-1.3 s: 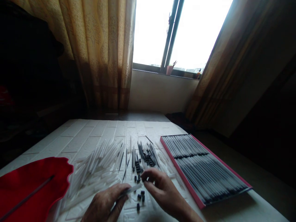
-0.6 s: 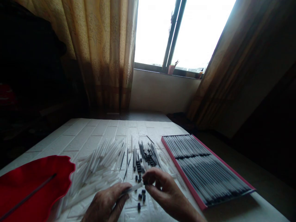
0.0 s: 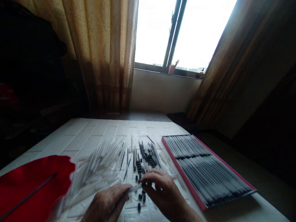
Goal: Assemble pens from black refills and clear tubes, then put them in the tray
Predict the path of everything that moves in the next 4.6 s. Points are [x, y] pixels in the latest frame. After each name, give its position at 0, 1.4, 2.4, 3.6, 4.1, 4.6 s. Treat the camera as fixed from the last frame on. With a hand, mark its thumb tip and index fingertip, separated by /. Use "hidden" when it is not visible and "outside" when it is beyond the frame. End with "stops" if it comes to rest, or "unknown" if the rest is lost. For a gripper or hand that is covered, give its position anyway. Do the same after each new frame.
right hand: [145, 186]/[141, 186] [145, 189]/[145, 192] [147, 188]/[147, 191] [146, 188]/[146, 190] [145, 189]/[151, 197] [149, 190]/[149, 193]

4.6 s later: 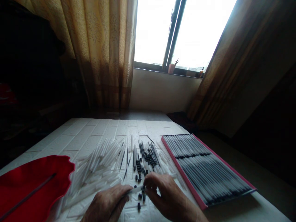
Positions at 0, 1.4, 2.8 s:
right hand: [149, 190]/[148, 193] [149, 190]/[149, 194] [145, 186]/[152, 199]

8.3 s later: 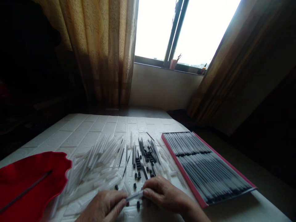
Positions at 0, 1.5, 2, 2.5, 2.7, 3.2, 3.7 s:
clear pen with black refill: [133, 197] [133, 195] [133, 197] [132, 195] [132, 195] [130, 185] [122, 177]
left hand: [128, 201]/[129, 212] [126, 199]/[126, 211] [127, 200]/[126, 213] [128, 197]/[125, 214] [128, 197]/[125, 214] [128, 191]/[127, 203] [123, 177]/[123, 183]
right hand: [144, 194]/[147, 203] [143, 193]/[143, 203] [143, 193]/[144, 202] [139, 191]/[144, 201] [139, 189]/[145, 200] [148, 170]/[141, 179] [126, 183]/[124, 180]

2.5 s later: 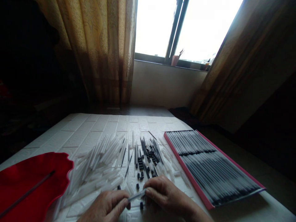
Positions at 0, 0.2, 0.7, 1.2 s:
clear pen with black refill: [135, 197] [135, 196] [133, 186] [125, 178]
left hand: [130, 199]/[128, 215] [130, 199]/[128, 215] [130, 193]/[130, 205] [125, 179]/[125, 184]
right hand: [142, 193]/[148, 202] [141, 191]/[148, 202] [151, 171]/[144, 180] [129, 185]/[126, 181]

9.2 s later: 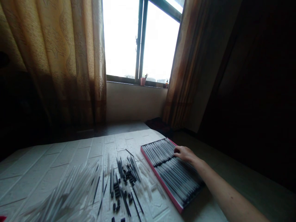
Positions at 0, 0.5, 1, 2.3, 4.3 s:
clear pen tube: hidden hidden hidden [111, 212] [105, 213]
right hand: [174, 155]/[174, 154] [172, 153]/[171, 154] [122, 184]/[122, 188] [124, 195]/[122, 202] [124, 185]/[121, 184]

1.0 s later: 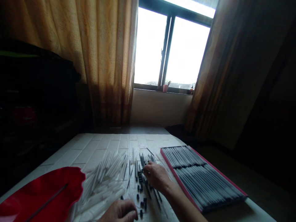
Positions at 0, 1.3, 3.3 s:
left hand: [140, 213]/outside [131, 191]/[134, 188] [131, 188]/[128, 187]
right hand: [145, 171]/[144, 175] [149, 175]/[146, 182] [146, 173]/[144, 173]

